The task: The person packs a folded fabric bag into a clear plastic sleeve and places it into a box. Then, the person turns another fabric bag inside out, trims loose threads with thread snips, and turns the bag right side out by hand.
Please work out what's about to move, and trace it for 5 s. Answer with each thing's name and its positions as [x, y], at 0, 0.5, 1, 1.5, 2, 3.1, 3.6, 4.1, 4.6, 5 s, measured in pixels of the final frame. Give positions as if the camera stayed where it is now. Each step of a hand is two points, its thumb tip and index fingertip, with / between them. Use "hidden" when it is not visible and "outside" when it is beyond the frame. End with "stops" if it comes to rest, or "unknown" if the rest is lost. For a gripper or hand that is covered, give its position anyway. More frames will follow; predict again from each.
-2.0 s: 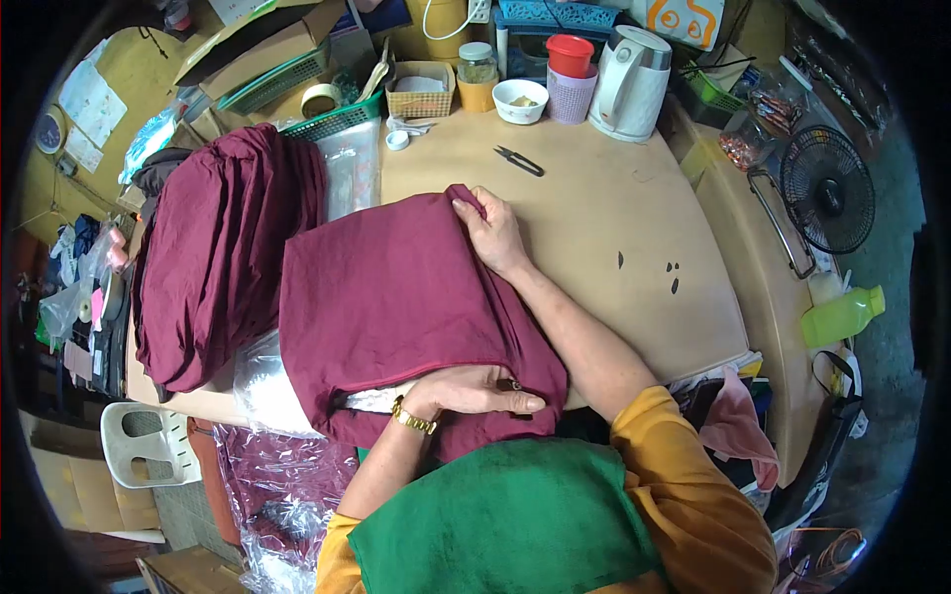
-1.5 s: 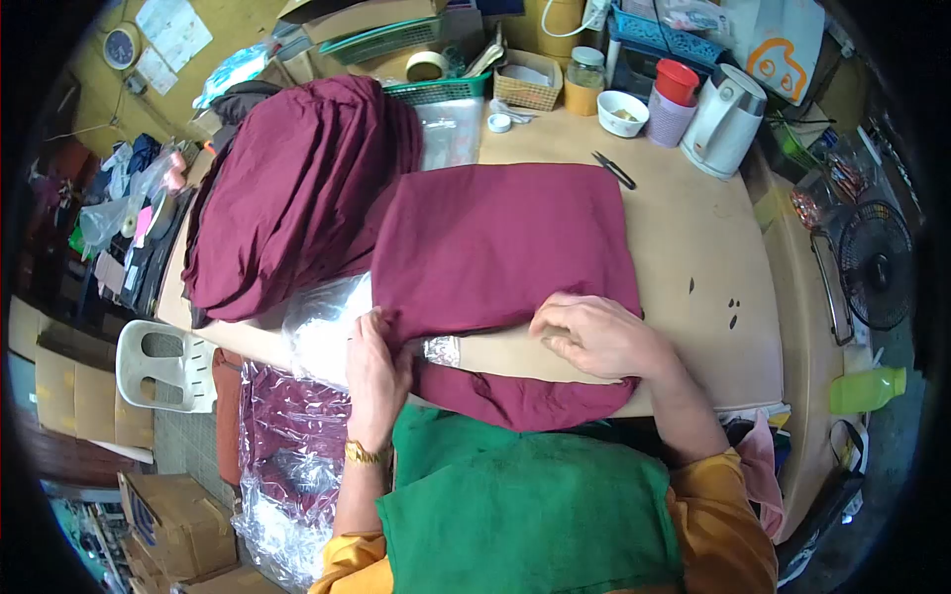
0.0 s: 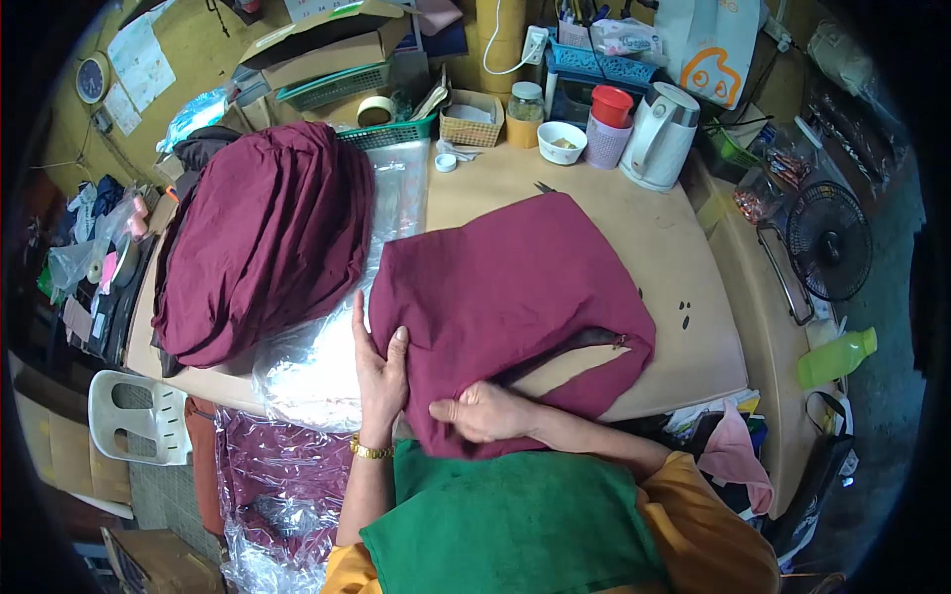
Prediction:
maroon fabric shoulder bag: [502, 304] [500, 325] [483, 268] [543, 149] [467, 258] [474, 272] [490, 274] [493, 277] [472, 292] [460, 284]
left hand: [403, 329]/[358, 291] [382, 291]/[364, 265] [438, 391]/[431, 351] [316, 326]/[401, 279] [378, 339]/[341, 309] [439, 350]/[422, 330] [438, 357]/[424, 353] [436, 394]/[410, 389] [404, 415]/[388, 416] [483, 389]/[467, 357]
right hand: [426, 403]/[476, 430] [589, 211]/[590, 203] [584, 283]/[582, 270] [366, 201]/[390, 202] [584, 259]/[592, 253] [524, 319]/[523, 318] [438, 368]/[438, 353] [446, 380]/[440, 378] [602, 291]/[600, 293] [608, 276]/[608, 294]

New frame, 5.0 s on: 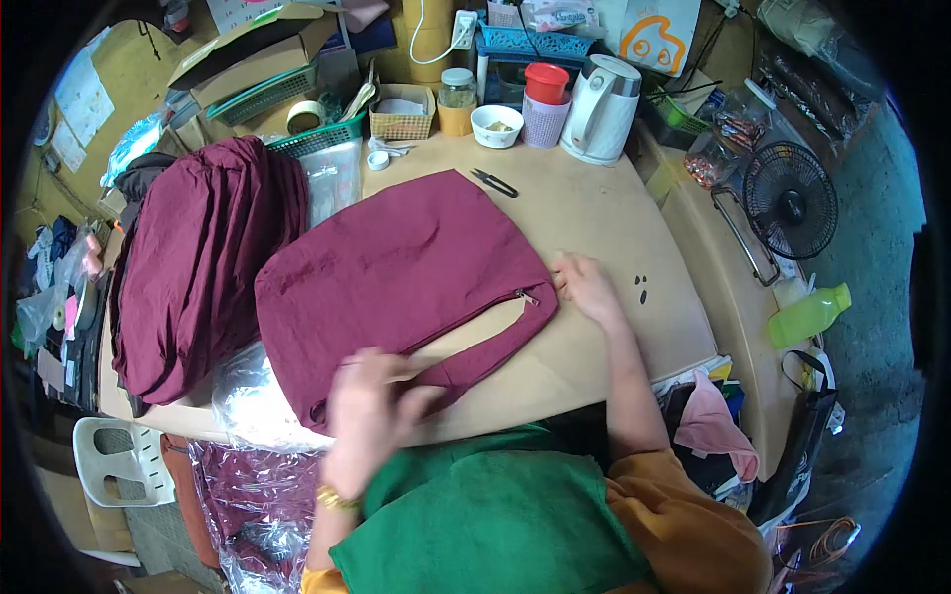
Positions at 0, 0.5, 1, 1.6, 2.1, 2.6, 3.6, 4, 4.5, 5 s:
maroon fabric shoulder bag: [401, 285] [401, 274] [395, 275] [389, 281] [388, 280] [389, 278] [402, 279] [398, 283] [392, 273] [383, 277]
left hand: [430, 395]/[408, 364] [497, 330]/[480, 330] [485, 305]/[466, 313] [462, 312]/[452, 324] [474, 302]/[454, 321] [458, 292]/[444, 309] [465, 384]/[429, 379] [467, 385]/[436, 379] [442, 352]/[415, 348] [427, 379]/[399, 359]
right hand: [554, 258]/[557, 277] [525, 249]/[537, 278] [527, 251]/[521, 297] [505, 296]/[497, 312] [491, 298]/[476, 302] [482, 313]/[468, 314] [500, 296]/[487, 281] [498, 296]/[491, 281] [450, 364]/[438, 352] [452, 340]/[443, 332]

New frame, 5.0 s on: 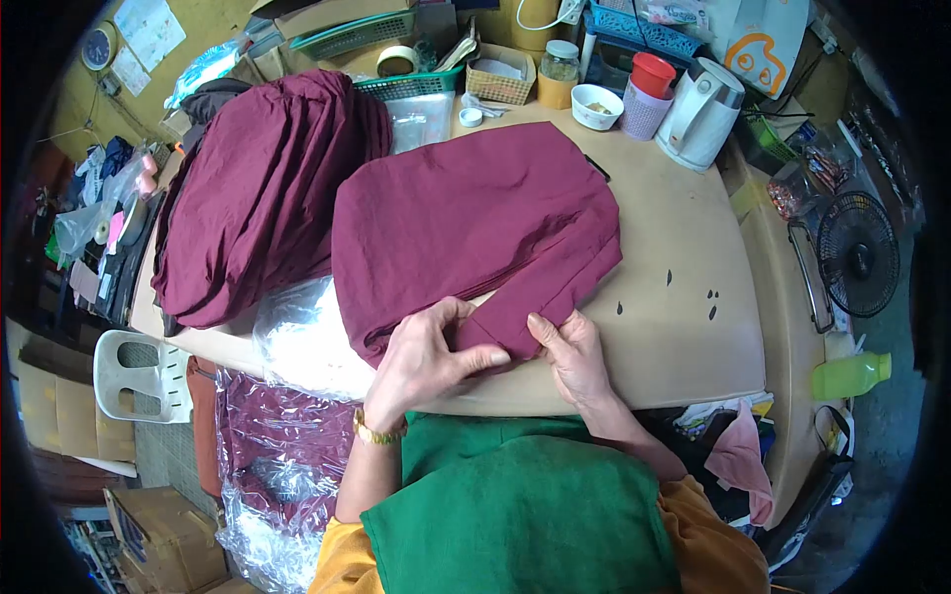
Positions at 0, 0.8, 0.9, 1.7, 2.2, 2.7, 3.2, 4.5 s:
maroon fabric shoulder bag: [473, 235] [469, 234] [471, 235] [487, 238] [489, 241] [445, 243] [428, 251] [467, 239]
left hand: [499, 351]/[471, 324] [471, 318]/[463, 313] [469, 314]/[465, 316] [489, 318]/[488, 343] [478, 330]/[467, 360] [450, 386]/[443, 388] [444, 346]/[446, 346] [415, 344]/[441, 319]
right hand: [533, 315]/[524, 304] [514, 327]/[509, 311] [500, 333]/[495, 327] [534, 307]/[531, 342] [529, 320]/[516, 332] [450, 294]/[463, 286] [430, 300]/[446, 303] [459, 324]/[477, 314]

